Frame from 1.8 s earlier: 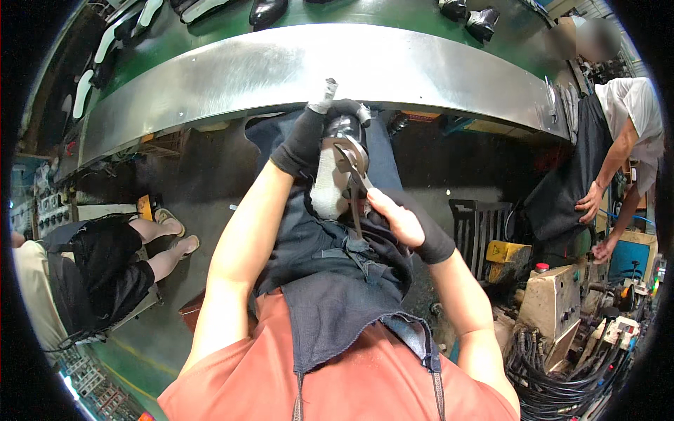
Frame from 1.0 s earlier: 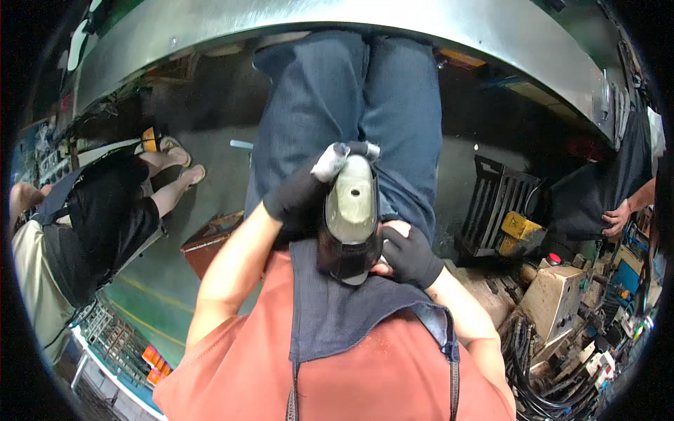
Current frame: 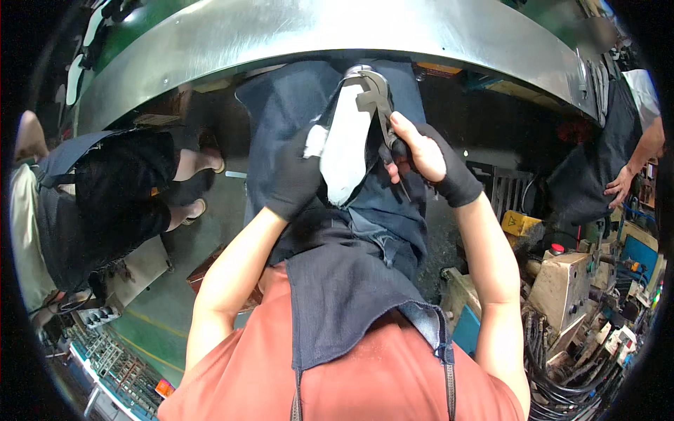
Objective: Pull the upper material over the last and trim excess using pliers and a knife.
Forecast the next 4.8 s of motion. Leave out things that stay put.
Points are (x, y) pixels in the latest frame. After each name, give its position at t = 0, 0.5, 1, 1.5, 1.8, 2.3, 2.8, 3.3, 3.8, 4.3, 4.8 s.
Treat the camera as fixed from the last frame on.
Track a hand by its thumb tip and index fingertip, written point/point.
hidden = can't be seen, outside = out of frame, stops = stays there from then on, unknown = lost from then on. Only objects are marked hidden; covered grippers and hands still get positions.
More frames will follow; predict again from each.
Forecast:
metal lasting pliers: (379, 111) (368, 131) (372, 120) (387, 168) (335, 199) (323, 270) (414, 187) (369, 200) (375, 190) (392, 175) (383, 164)
black shoe on a last: (348, 137) (359, 116) (348, 131) (352, 124) (355, 126) (353, 129) (331, 166) (376, 156) (362, 139) (346, 131) (361, 134)
left hand: (337, 147)/(320, 121) (364, 161)/(327, 119) (347, 132)/(329, 96) (324, 158)/(337, 155) (342, 185)/(324, 158) (348, 189)/(334, 155) (342, 149)/(319, 93) (355, 207)/(336, 165) (352, 173)/(319, 137) (344, 155)/(312, 124) (332, 129)/(360, 138)
right hand: (395, 114)/(383, 145) (382, 150)/(405, 151) (405, 158)/(426, 149) (399, 187)/(402, 195) (370, 209)/(380, 199) (351, 257)/(365, 226) (427, 217)/(438, 221) (386, 211)/(406, 209) (391, 195)/(406, 207) (410, 196)/(432, 193) (398, 180)/(410, 192)

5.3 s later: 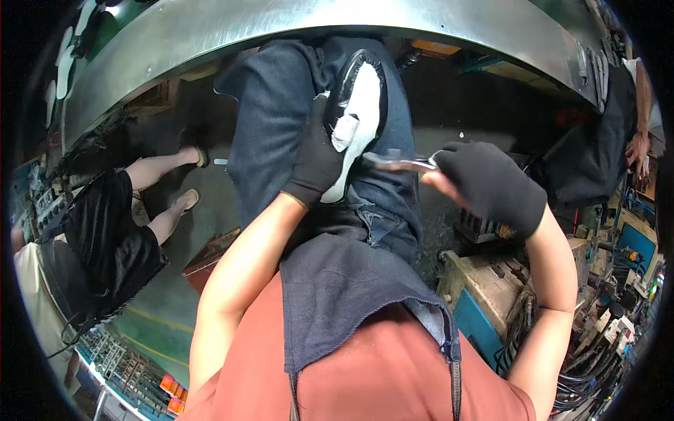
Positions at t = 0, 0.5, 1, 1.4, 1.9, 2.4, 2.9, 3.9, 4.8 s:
metal lasting pliers: (398, 163) (388, 190) (368, 129) (403, 138) (407, 158) (399, 114) (400, 128) (334, 122) hidden
black shoe on a last: (355, 121) (358, 124) (363, 131) (353, 131) (262, 31) outside outside outside hidden
black shoe on a last: hidden hidden hidden hidden hidden hidden outside (293, 120) (318, 204)
left hand: (353, 129)/(325, 96) (336, 113)/(335, 107) (369, 172)/(357, 123) (367, 162)/(349, 109) outside outside outside (266, 52)/(340, 67) (337, 251)/(290, 131)
right hand: (422, 186)/(439, 174) (412, 206)/(420, 208) (391, 161)/(403, 160) (417, 161)/(399, 196) (412, 159)/(387, 173) (400, 120)/(374, 145) (410, 130)/(383, 148) (335, 157)/(335, 177) (346, 270)/(339, 242)

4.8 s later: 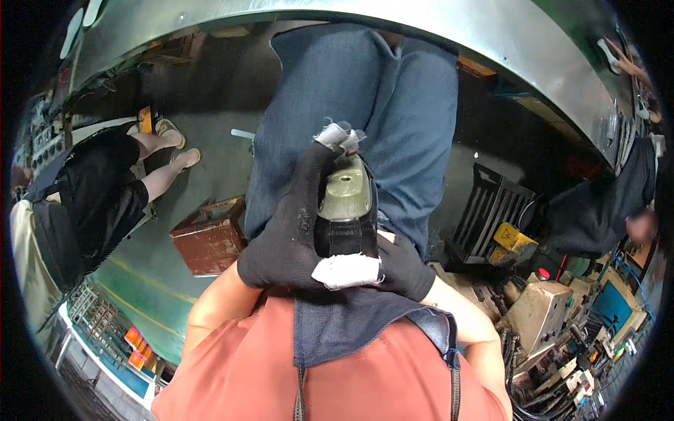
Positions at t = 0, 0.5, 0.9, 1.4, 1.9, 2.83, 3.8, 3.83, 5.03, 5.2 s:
metal lasting pliers: hidden hidden hidden (421, 125) (403, 138) (413, 188) (430, 210) (436, 206) (345, 245) (410, 183)
black shoe on a last: (347, 210) (355, 219) (358, 232) (380, 142) (397, 133) (388, 130) (398, 141) (402, 141) (391, 124) (389, 123)
left hand: (370, 271)/(348, 134) (335, 207)/(358, 139) (335, 175)/(377, 164) (365, 145)/(353, 105) (385, 145)/(370, 106) (365, 163)/(357, 140) (379, 155)/(371, 116) (375, 158)/(369, 123) (363, 130)/(357, 97) (358, 117)/(368, 102)
right hand: (352, 276)/(351, 246) (363, 278)/(375, 247) (375, 273)/(393, 255) (434, 141)/(424, 157) (418, 157)/(426, 170) (430, 211)/(434, 215) (444, 231)/(448, 233) (447, 228)/(451, 231) (380, 236)/(396, 219) (422, 206)/(423, 211)

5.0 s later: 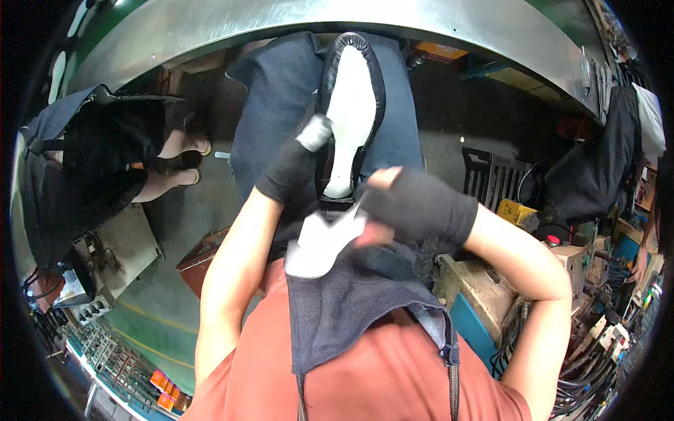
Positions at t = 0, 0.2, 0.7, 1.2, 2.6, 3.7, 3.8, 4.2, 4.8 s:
metal lasting pliers: (329, 237) (383, 166) (400, 150) (369, 164) (401, 113) (408, 114) (408, 111) (407, 112) (394, 118)
black shoe on a last: (351, 114) (349, 112) (372, 120) (352, 123) (347, 134) outside stops
left hand: (329, 127)/(319, 99) (321, 116)/(329, 100) (352, 114)/(345, 93) (324, 117)/(333, 107) (355, 140)/(340, 109) outside outside outside outside
right hand: (361, 221)/(375, 203) (398, 184)/(405, 192) (417, 169)/(436, 167) (387, 189)/(400, 183) (366, 143)/(381, 152) (399, 121)/(386, 142) (402, 116)/(388, 138) (404, 117)/(388, 140) (385, 127)/(376, 147)

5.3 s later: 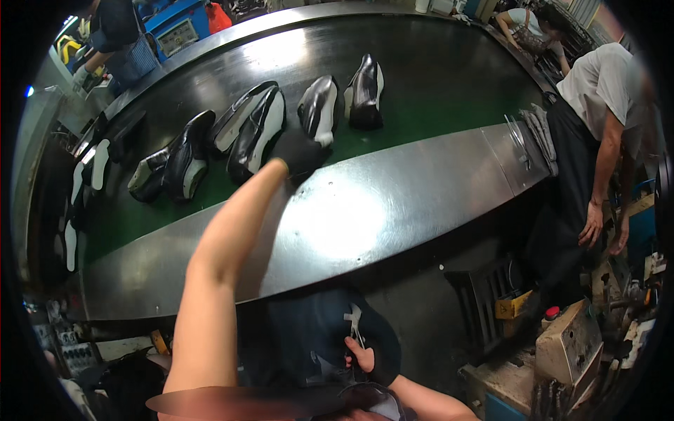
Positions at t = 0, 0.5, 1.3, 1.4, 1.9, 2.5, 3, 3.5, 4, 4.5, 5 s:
metal lasting pliers: (355, 325) (362, 335) (334, 345) (332, 348) (305, 379) (310, 368) (314, 358) (326, 361) (341, 363) (345, 367) (323, 409)
black shoe on a last: (317, 111) (261, 370) outside outside outside outside (288, 395) (306, 382) (304, 385) (297, 387) (297, 388)
left hand: (318, 147)/(310, 141) (267, 356)/(263, 332) (292, 368)/(284, 346) (267, 350)/(280, 339) (250, 333)/(299, 339) outside/(313, 392) (292, 350)/(286, 332) (329, 368)/(296, 343) (309, 344)/(287, 324) (299, 383)/(312, 365) (337, 395)/(303, 361)
right hand: (347, 337)/(346, 353) (353, 354)/(355, 362) (325, 374)/(334, 372) (326, 379)/(331, 378) (320, 395)/(316, 399) outside (329, 370)/(327, 379) (339, 368)/(353, 367) (356, 370)/(371, 372) (354, 380)/(367, 384) (342, 417)/(345, 406)

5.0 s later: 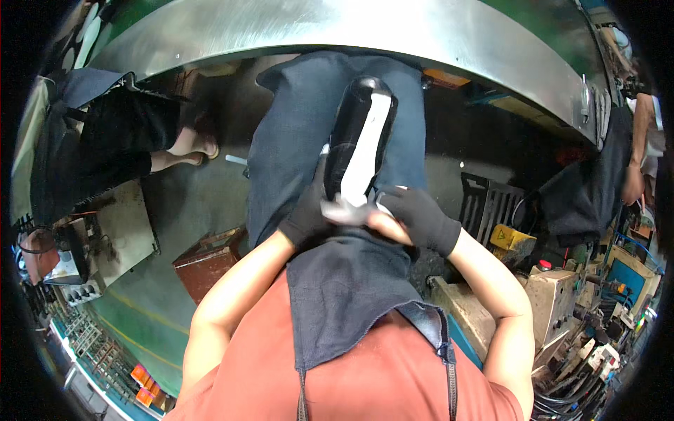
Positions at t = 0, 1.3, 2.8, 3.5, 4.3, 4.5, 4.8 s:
metal lasting pliers: (351, 214) (385, 192) (380, 159) (376, 155) (400, 183) (358, 180) (428, 161)
left hand: (364, 207)/(338, 150) (347, 150)/(337, 131) (348, 130)/(370, 134) (341, 137)/(345, 128) (369, 133)/(364, 116) (337, 148)/(356, 136) (375, 168)/(355, 113)
right hand: (375, 231)/(379, 218) (401, 195)/(414, 208) (395, 173)/(392, 189) (387, 176)/(390, 189) (410, 206)/(417, 211) (396, 194)/(402, 189) (431, 183)/(409, 207)

